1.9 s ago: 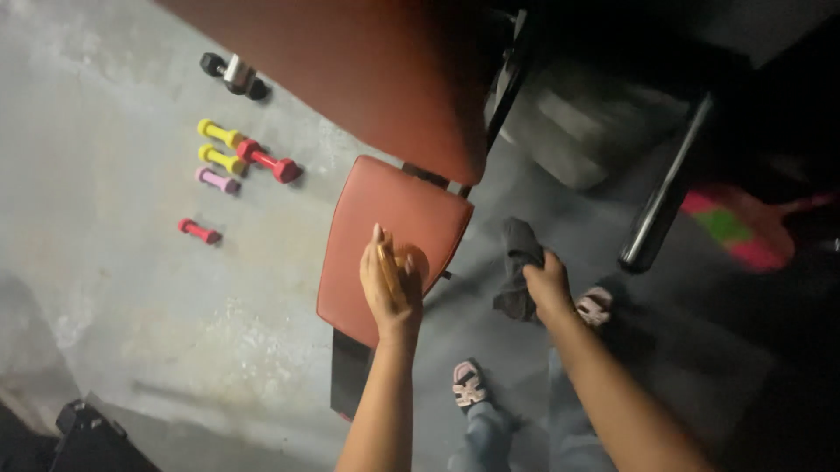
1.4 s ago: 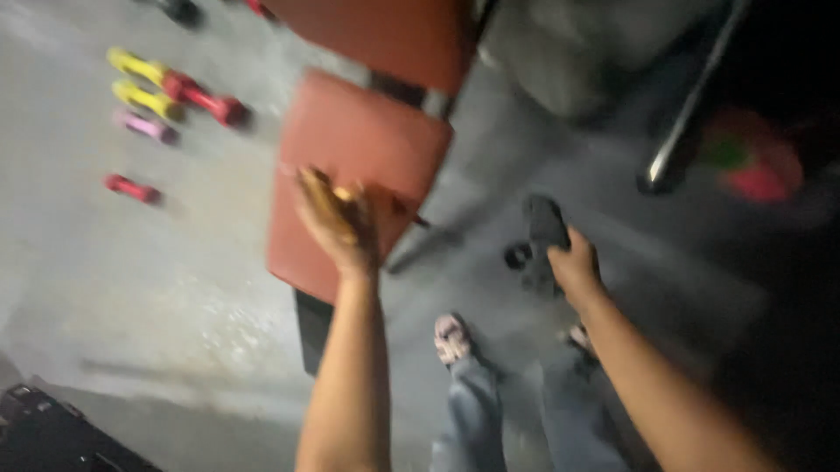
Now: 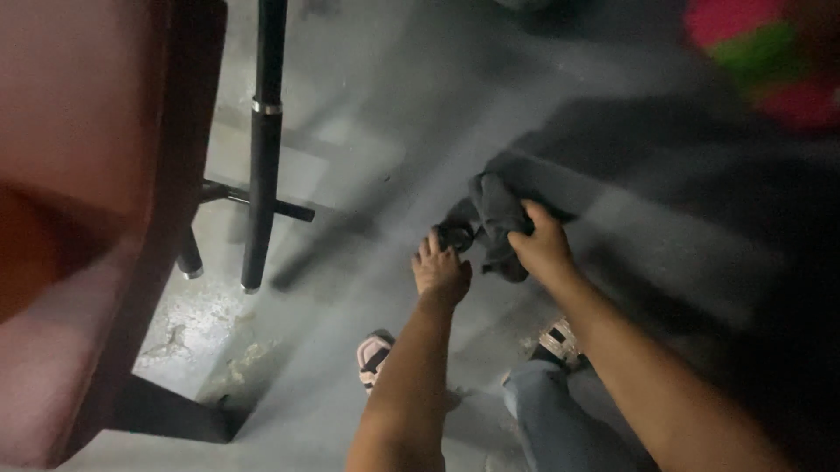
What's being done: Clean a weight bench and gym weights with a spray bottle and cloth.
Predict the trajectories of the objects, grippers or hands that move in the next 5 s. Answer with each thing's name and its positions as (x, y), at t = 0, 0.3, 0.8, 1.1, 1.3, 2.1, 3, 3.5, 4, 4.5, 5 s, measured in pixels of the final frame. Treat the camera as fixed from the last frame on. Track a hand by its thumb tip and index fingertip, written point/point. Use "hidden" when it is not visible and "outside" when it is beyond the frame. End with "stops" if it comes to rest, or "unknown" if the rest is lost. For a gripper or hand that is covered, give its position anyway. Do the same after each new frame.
dark gray cloth: (500, 226) (520, 212) outside hidden hidden hidden hidden hidden hidden hidden hidden
black ring-shaped weight collar: (455, 236) (468, 219) hidden hidden hidden hidden hidden hidden hidden hidden hidden
left hand: (462, 263)/(447, 237) (478, 258)/(455, 212) unknown
right hand: (514, 227)/(523, 195) (539, 224)/(556, 175) unknown

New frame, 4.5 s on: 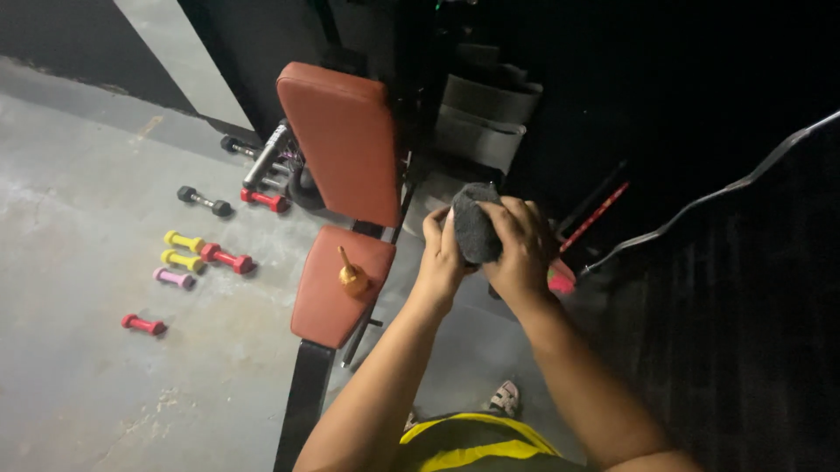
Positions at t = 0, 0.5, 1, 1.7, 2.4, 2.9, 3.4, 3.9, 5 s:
dark gray cloth: (476, 224) (500, 217) (487, 215) (511, 214) (558, 174) (537, 196) (535, 213) (528, 216) (553, 194)
black ring-shaped weight collar: (475, 228) (476, 232) hidden hidden (473, 179) (488, 199) (487, 213) (486, 226) (490, 202)
left hand: (448, 216)/(449, 208) (478, 222)/(449, 186) (472, 205)/(477, 184) (485, 194)/(481, 165) (491, 178)/(470, 155) (509, 200)/(474, 169) (515, 202)/(467, 169) (483, 208)/(468, 186) (458, 181)/(488, 177)
right hand: (482, 235)/(483, 204) (496, 206)/(500, 194) (490, 221)/(493, 191) (502, 219)/(522, 192) (597, 177)/(559, 158) (545, 180)/(524, 177) (538, 200)/(531, 185) (513, 208)/(523, 177) (554, 180)/(576, 166)

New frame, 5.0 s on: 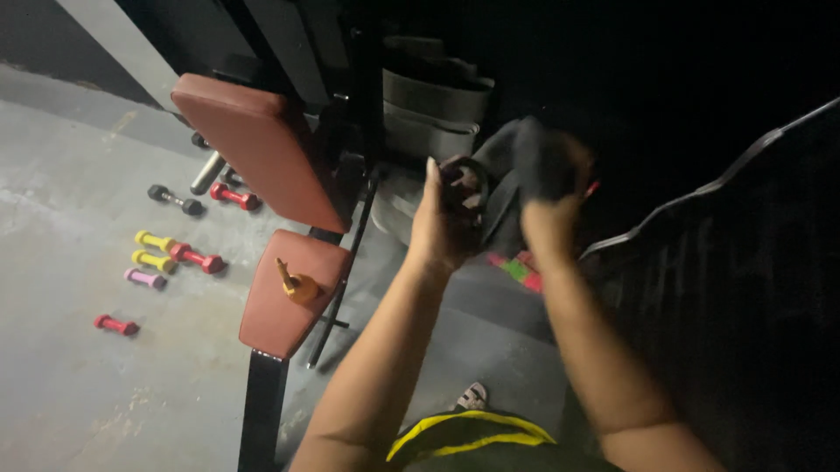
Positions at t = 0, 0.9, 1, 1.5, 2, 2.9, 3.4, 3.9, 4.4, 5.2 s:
dark gray cloth: (528, 173) (470, 198) (466, 187) (503, 195) (540, 178) (505, 171) (467, 218) (454, 220) (464, 177) (401, 159)
black ring-shaped weight collar: (463, 185) hidden hidden hidden (455, 169) (445, 179) (421, 215) (397, 198) (399, 184) (392, 175)
left hand: (426, 165)/(460, 158) (436, 146)/(472, 160) (441, 147)/(476, 162) (451, 142)/(452, 135) (478, 185)/(454, 143) (461, 163)/(427, 145) (428, 199)/(427, 205) (415, 199)/(393, 203) (418, 194)/(396, 191) (409, 186)/(390, 185)
right hand: (528, 158)/(551, 141) (483, 193)/(461, 182) (482, 194)/(463, 189) (490, 186)/(485, 166) (547, 152)/(526, 155) (483, 168)/(484, 151) (479, 201)/(491, 193) (446, 228)/(456, 218) (451, 196)/(450, 171) (412, 172)/(397, 140)

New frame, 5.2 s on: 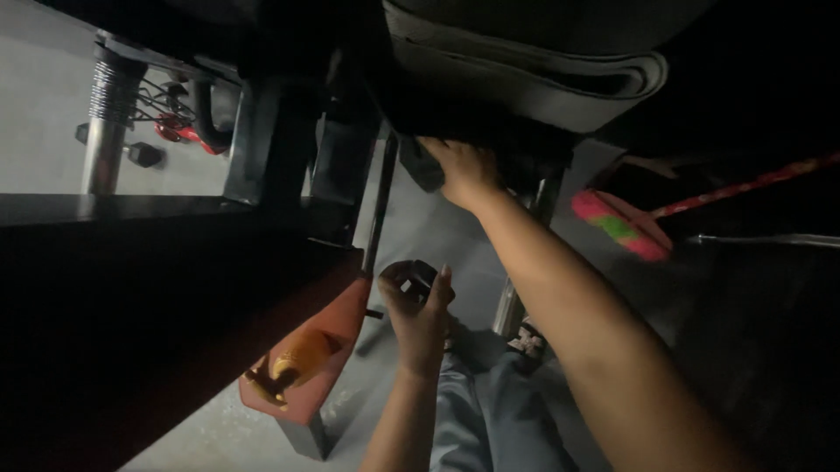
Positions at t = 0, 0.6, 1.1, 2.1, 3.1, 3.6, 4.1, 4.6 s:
dark gray cloth: (430, 163) (552, 183) (532, 280) (525, 316) (551, 304) (571, 247) (542, 182) (476, 296)
black ring-shaped weight collar: (416, 282) (464, 287) (480, 290) (481, 297) (515, 247) (542, 176) hidden hidden
left hand: (448, 273)/(416, 269) (491, 282)/(460, 271) (499, 287)/(470, 271) (498, 298)/(471, 280) (525, 229)/(496, 231) (482, 196)/(468, 179) (461, 276)/(450, 260) (384, 325)/(370, 305)
right hand: (449, 179)/(420, 133) (527, 210)/(547, 163) (504, 283)/(507, 267) (535, 301)/(513, 294) (558, 297)/(553, 285) (553, 248)/(558, 229) (516, 208)/(543, 164) (465, 323)/(446, 312)

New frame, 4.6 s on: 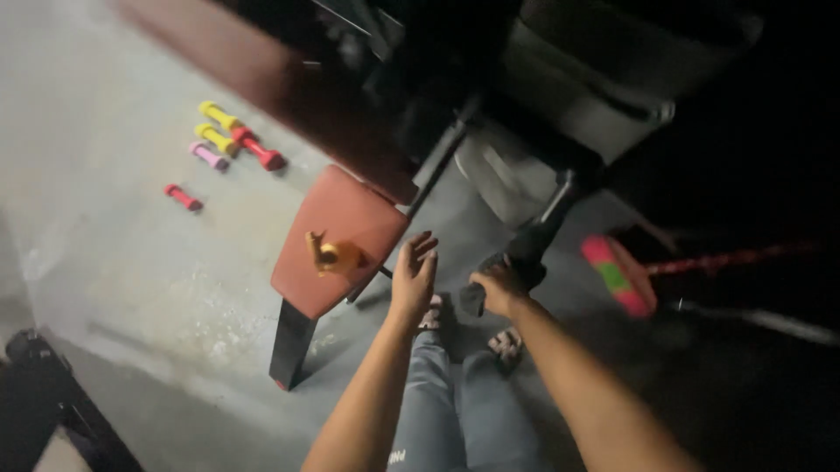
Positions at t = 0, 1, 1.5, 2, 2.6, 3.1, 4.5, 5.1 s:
orange spray bottle: (335, 256) (316, 262) (307, 265) (339, 238) (264, 222) (94, 245) (58, 283) (155, 251)
dark gray cloth: (504, 275) (129, 193) (241, 222) (293, 206) (277, 195) (210, 193) (376, 176) (280, 27)
left hand: (433, 253)/(427, 234) (244, 287)/(227, 267) (322, 248)/(315, 242) (358, 245)/(353, 227) (282, 222)/(280, 203) (149, 226)/(129, 207) (163, 206)/(20, 56) (214, 182)/(159, 109)
right hand: (486, 293)/(473, 280) (174, 227)/(69, 167) (258, 229)/(238, 173) (297, 215)/(290, 168) (280, 211)/(277, 158) (229, 201)/(186, 153) (360, 123)/(356, 125) (288, 77)/outside

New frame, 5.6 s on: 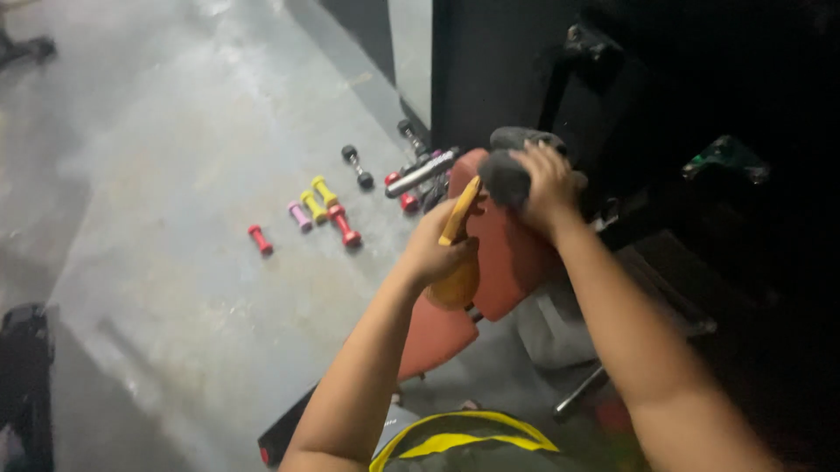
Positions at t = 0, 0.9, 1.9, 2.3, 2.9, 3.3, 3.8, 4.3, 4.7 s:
orange spray bottle: (454, 262) (435, 245) (447, 253) (433, 257) (460, 264) (459, 271) (453, 278) (483, 280) (460, 287)
dark gray cloth: (518, 169) (542, 196) (552, 227) (508, 204) (587, 259) (555, 225) (574, 194) (521, 214) (483, 199)
left hand: (475, 244)/(480, 197) (450, 229)/(461, 189) (459, 239)/(474, 195) (444, 243)/(454, 202) (473, 253)/(495, 207) (472, 261)/(487, 218) (466, 268)/(485, 225) (496, 263)/(516, 218) (472, 269)/(475, 210)
right hand: (528, 181)/(517, 152) (472, 200)/(480, 183) (528, 215)/(542, 176) (467, 220)/(477, 208) (555, 280)/(595, 251) (536, 226)/(537, 193) (597, 198)/(589, 178) (529, 218)/(530, 189) (484, 193)/(477, 191)

